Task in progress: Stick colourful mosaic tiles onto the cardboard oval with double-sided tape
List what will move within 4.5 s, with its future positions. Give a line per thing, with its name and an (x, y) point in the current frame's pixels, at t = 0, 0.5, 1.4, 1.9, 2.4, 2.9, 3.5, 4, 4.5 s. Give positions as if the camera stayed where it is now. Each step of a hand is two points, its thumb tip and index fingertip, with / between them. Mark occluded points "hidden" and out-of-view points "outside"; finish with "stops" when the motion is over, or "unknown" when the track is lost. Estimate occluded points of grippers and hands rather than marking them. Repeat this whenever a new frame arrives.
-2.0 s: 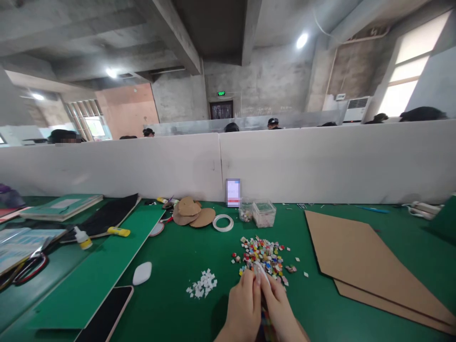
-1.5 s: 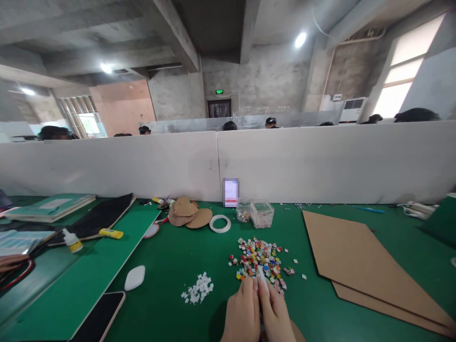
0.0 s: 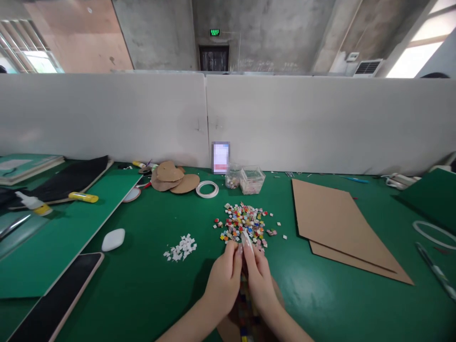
left hand: (240, 249)/(243, 259) (238, 250)/(242, 260) (241, 252)/(244, 260) (249, 258)/(250, 260) (244, 256)/(246, 261) (243, 256)/(240, 269) (245, 256)/(242, 270) (243, 254)/(245, 269) (241, 256)/(248, 248)
right hand: (245, 246)/(236, 240) (243, 249)/(234, 241) (246, 248)/(236, 252) (252, 243)/(246, 254) (248, 244)/(240, 252) (248, 244)/(248, 259) (247, 244)/(241, 253) (244, 249)/(237, 243) (246, 248)/(240, 241)

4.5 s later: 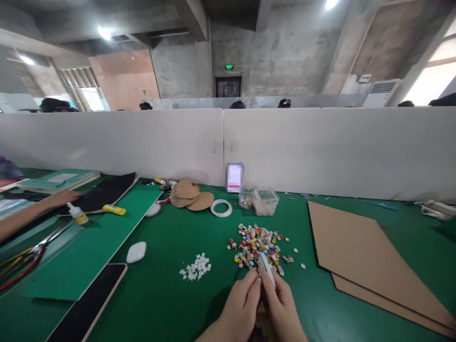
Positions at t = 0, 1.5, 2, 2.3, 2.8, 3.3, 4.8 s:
left hand: (257, 280)/(264, 273) (267, 279)/(262, 289) (265, 279)/(261, 289) (264, 280)/(263, 290) (259, 275)/(259, 290) (262, 280)/(263, 290) (263, 281)/(266, 294)
right hand: (263, 272)/(255, 265) (265, 270)/(256, 265) (264, 270)/(254, 265) (263, 270)/(253, 267) (262, 269)/(252, 274) (262, 270)/(252, 272) (264, 272)/(254, 269)

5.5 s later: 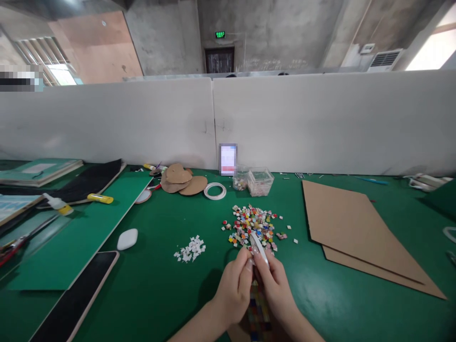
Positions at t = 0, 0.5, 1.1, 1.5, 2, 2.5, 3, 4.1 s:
left hand: (250, 259)/(255, 272) (254, 260)/(255, 270) (250, 259)/(254, 271) (254, 258)/(258, 269) (250, 256)/(255, 268) (251, 256)/(257, 254) (251, 256)/(260, 263) unknown
right hand: (255, 254)/(244, 251) (255, 249)/(246, 255) (255, 250)/(245, 253) (258, 247)/(247, 245) (255, 250)/(245, 245) (254, 249)/(245, 242) (254, 252)/(244, 245) (250, 256)/(241, 260)

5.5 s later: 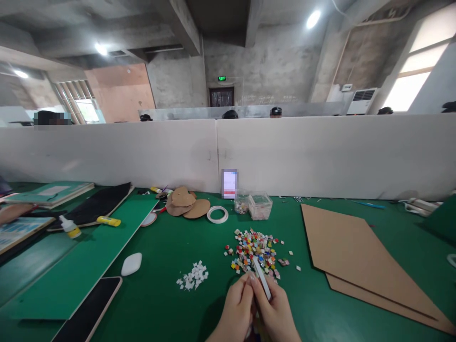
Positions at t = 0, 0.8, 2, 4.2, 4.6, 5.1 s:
left hand: (252, 276)/(256, 278) (251, 278)/(253, 274) (253, 281)/(254, 274) (103, 319)/(97, 298) (96, 325)/(102, 294) (102, 325)/(99, 298)
right hand: (252, 278)/(245, 281) (256, 276)/(248, 270) (256, 286)/(252, 274) (255, 280)/(246, 276) stops

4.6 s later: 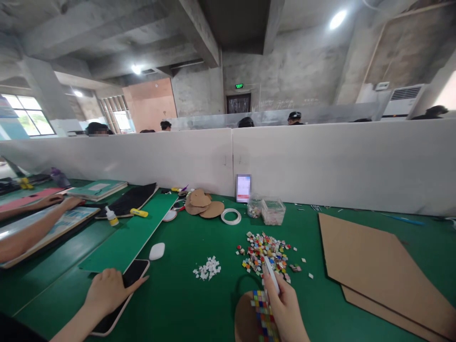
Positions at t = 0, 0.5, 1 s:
left hand: (130, 294)/(134, 272) (134, 295)/(132, 275) (201, 276)/(189, 289)

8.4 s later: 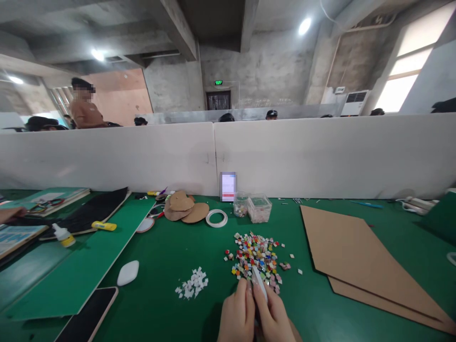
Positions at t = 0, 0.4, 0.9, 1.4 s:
left hand: (248, 288)/(255, 291) (250, 290)/(254, 283) (256, 299)/(254, 286) (251, 283)/(258, 292)

